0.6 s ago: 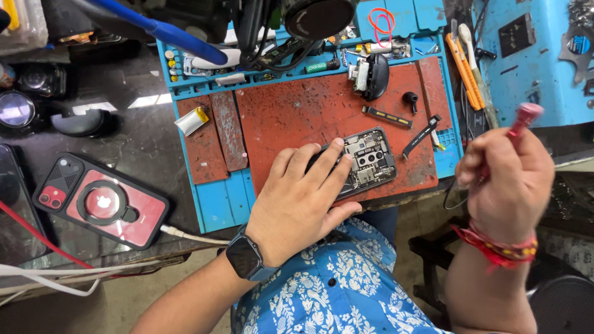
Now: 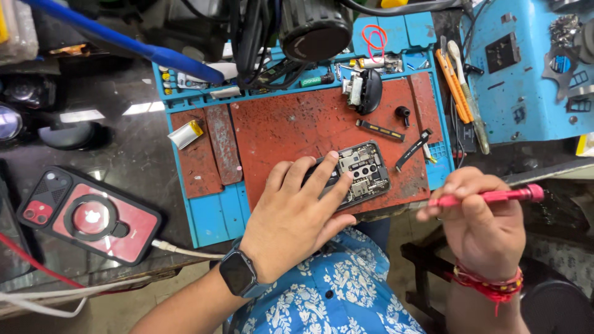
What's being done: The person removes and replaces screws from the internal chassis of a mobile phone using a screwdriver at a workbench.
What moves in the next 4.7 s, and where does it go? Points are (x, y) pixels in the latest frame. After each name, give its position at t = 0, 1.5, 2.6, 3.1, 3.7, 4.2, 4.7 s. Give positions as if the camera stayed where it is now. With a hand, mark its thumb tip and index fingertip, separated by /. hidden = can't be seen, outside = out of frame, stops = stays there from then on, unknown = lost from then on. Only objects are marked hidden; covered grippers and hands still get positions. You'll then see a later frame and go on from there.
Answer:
red precision screwdriver: (484, 197) (399, 167) (382, 163) (382, 161) (409, 211) (407, 216) (453, 181)
right hand: (464, 205)/(454, 201) (381, 173)/(381, 161) (375, 171)/(374, 158) (373, 171)/(374, 154) (380, 218)/(352, 188) (382, 224)/(355, 188) (419, 183)/(403, 154)

